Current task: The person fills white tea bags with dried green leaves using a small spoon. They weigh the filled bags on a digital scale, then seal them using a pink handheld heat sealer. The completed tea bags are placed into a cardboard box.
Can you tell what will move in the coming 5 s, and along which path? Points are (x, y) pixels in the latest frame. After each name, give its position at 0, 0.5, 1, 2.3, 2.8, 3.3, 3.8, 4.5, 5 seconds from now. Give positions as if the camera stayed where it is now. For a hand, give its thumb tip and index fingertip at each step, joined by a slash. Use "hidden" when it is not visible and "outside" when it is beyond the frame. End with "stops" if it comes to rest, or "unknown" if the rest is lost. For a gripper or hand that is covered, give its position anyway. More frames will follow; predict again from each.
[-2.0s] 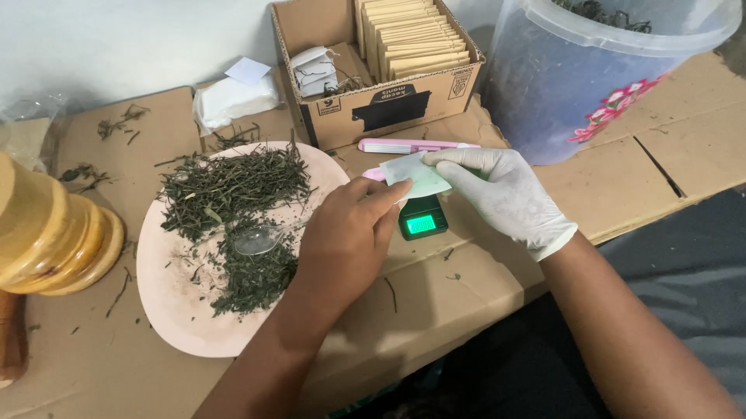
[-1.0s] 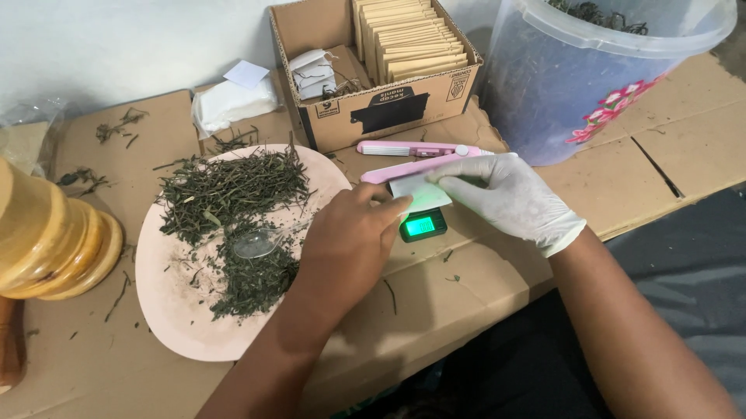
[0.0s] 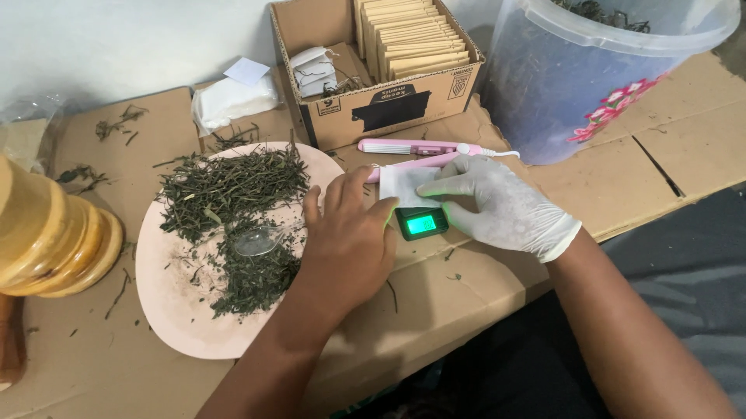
white tea bag: (409, 186) (410, 187) (411, 187) (411, 188) (411, 187) (406, 195) (407, 195) (406, 195) (405, 201)
right hand: (450, 209)/(417, 193) (458, 187)/(427, 178) (442, 187)/(422, 178) (434, 193)/(416, 179) (431, 198)/(413, 179) (430, 192)/(413, 184) (434, 190)/(417, 183) (435, 190)/(418, 181) (431, 195)/(411, 189)

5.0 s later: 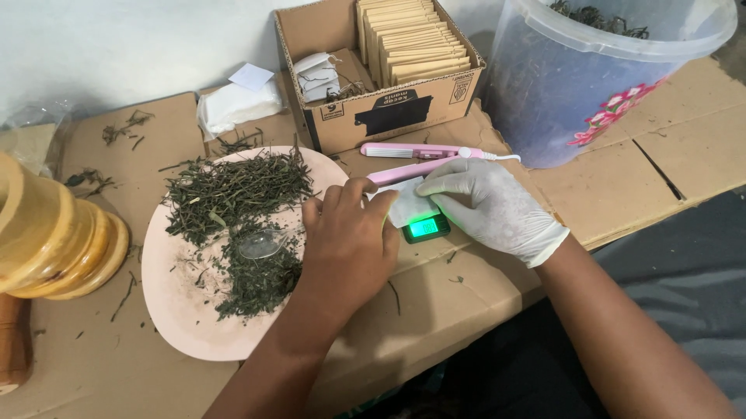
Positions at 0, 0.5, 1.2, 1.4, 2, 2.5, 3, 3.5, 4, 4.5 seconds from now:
white tea bag: (408, 203) (408, 201) (412, 195) (405, 198) (354, 168) (268, 197) (240, 222) (243, 204) (240, 202) (244, 198)
left hand: (379, 222)/(393, 197) (379, 223)/(392, 197) (385, 213)/(386, 204) (387, 191)/(386, 182) (336, 170)/(317, 122) (248, 193)/(232, 132) (240, 222)/(198, 145) (238, 205)/(207, 205) (248, 218)/(248, 222) (269, 229)/(228, 168)
right hand: (433, 196)/(414, 191) (435, 196)/(416, 188) (415, 212)/(403, 190) (405, 205)/(396, 190) (425, 157)/(402, 155) (315, 184)/(303, 162) (261, 207)/(246, 178) (267, 189)/(263, 197) (253, 215)/(259, 204) (269, 201)/(272, 207)

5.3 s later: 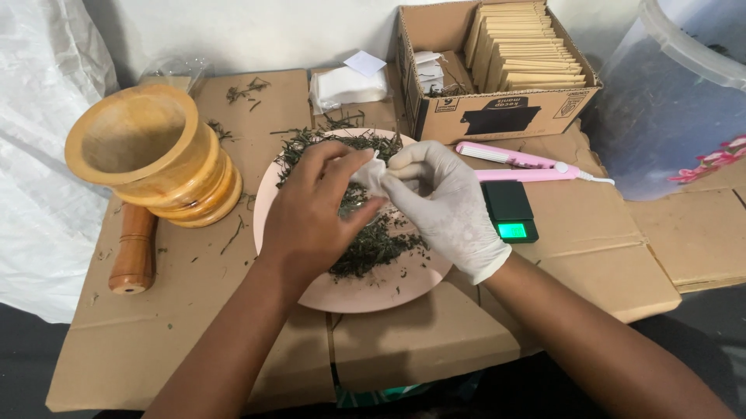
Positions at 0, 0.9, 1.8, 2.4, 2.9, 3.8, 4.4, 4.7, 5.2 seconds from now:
white tea bag: (371, 176) (377, 169) (339, 155) (343, 153) (326, 148) (348, 175) (345, 172) (337, 174) (319, 180)
clear plastic spoon: (382, 210) (382, 210) (403, 170) (406, 175) (399, 187) (393, 178) (394, 174) (396, 166) (429, 186)
left hand: (378, 198)/(369, 152) (357, 185)/(341, 141) (325, 171)/(311, 135) (342, 178)/(321, 122) (338, 174)/(313, 119) (354, 194)/(354, 149) (353, 188)/(346, 139) (348, 189)/(337, 140) (345, 194)/(320, 127)
right hand: (379, 179)/(387, 166) (386, 187)/(376, 185) (423, 182)/(415, 173) (421, 178)/(422, 182) (409, 190)/(421, 197) (399, 186)/(391, 175) (409, 174)/(401, 170) (412, 171)/(417, 132) (447, 156)/(453, 155)

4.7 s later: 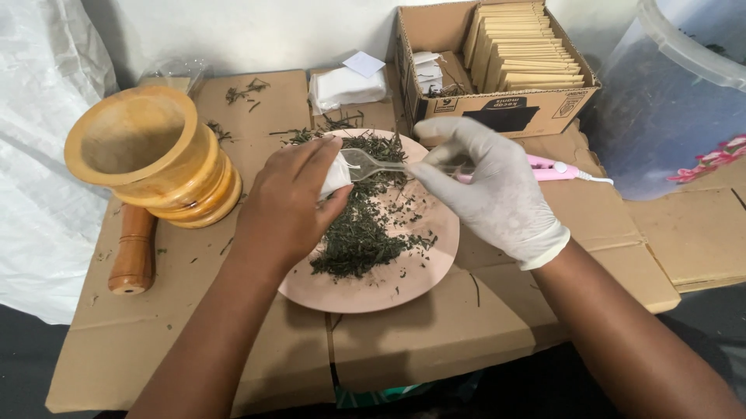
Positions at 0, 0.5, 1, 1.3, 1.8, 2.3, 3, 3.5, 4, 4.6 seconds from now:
white tea bag: (336, 175) (318, 181) (323, 189) (324, 191) (334, 198) (354, 206) (348, 202) (343, 207) stops
clear plastic spoon: (394, 166) (427, 187) (411, 201) (404, 209) (427, 172) (425, 174) (416, 178) (422, 199) (403, 209) (417, 183)
left hand: (346, 190)/(335, 141) (343, 195)/(318, 128) (351, 210)/(326, 130) (353, 214)/(330, 133) (361, 220)/(342, 138) (382, 223)/(367, 148) (378, 213)/(357, 142) (369, 219)/(356, 147) (369, 217)/(355, 149) (369, 219)/(349, 146)
right hand: (410, 171)/(415, 133) (444, 156)/(451, 155) (424, 178)/(428, 186) (424, 176)/(426, 189) (466, 135)/(468, 146) (468, 139)/(474, 149) (448, 184)/(445, 173) (446, 169)/(450, 184) (426, 174)/(425, 191) (464, 142)/(461, 155)

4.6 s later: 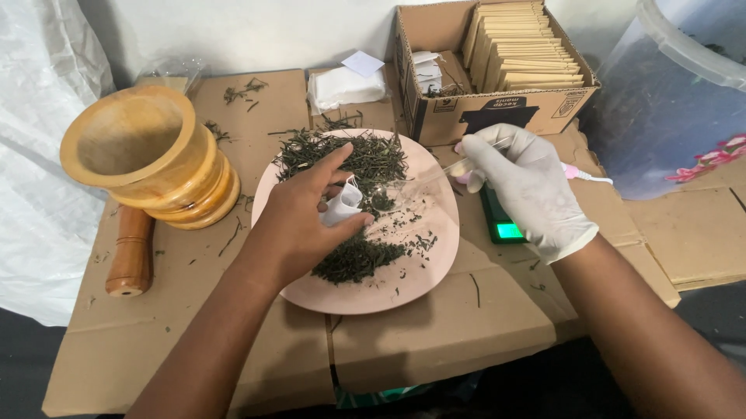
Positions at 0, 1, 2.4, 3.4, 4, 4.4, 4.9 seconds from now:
white tea bag: (342, 205) (348, 210) (344, 186) (386, 181) (394, 180) (405, 165) (402, 148)
clear plastic spoon: (418, 183) (412, 182) (384, 208) stops
left hand: (370, 219)/(349, 145) (377, 218)/(355, 143) (330, 194)/(321, 156) (381, 210)/(375, 184) (378, 207)/(357, 158) (374, 180)/(372, 175) (390, 162)/(370, 123)
right hand: (465, 141)/(463, 154) (456, 159)/(452, 168) (411, 191)/(427, 161) (394, 217)/(392, 210) (391, 195)/(391, 181) (398, 178)/(407, 141) (433, 171)/(418, 138)

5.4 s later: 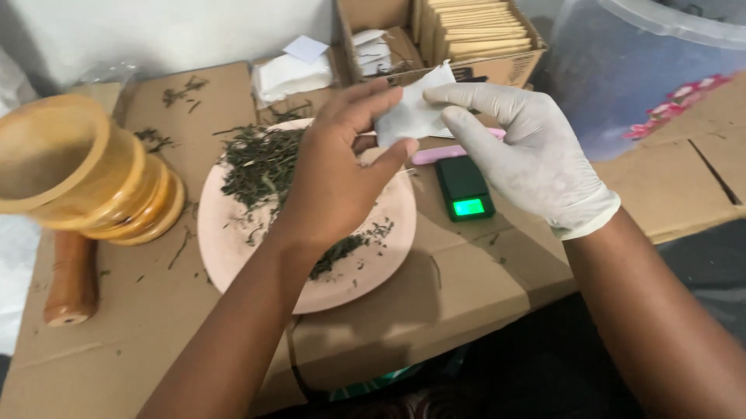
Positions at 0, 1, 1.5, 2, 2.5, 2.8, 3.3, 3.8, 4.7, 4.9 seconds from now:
white tea bag: (416, 109) (469, 163) stops
left hand: (410, 144)/(403, 90) (448, 189)/(465, 153) (448, 181)/(462, 156) (448, 179)/(454, 151) (440, 176)/(453, 137) (442, 179)/(457, 140) (439, 192)/(461, 168) (435, 197)/(452, 187) (428, 192)/(449, 178) (428, 191)/(450, 177)
right hand: (448, 114)/(428, 98) (478, 160)/(471, 134) (482, 153)/(481, 125) (474, 141)/(465, 132) (472, 147)/(460, 124) (473, 146)/(463, 126) (483, 161)/(472, 148) (475, 179)/(463, 172) (483, 158)/(482, 141) (482, 158)/(482, 142)

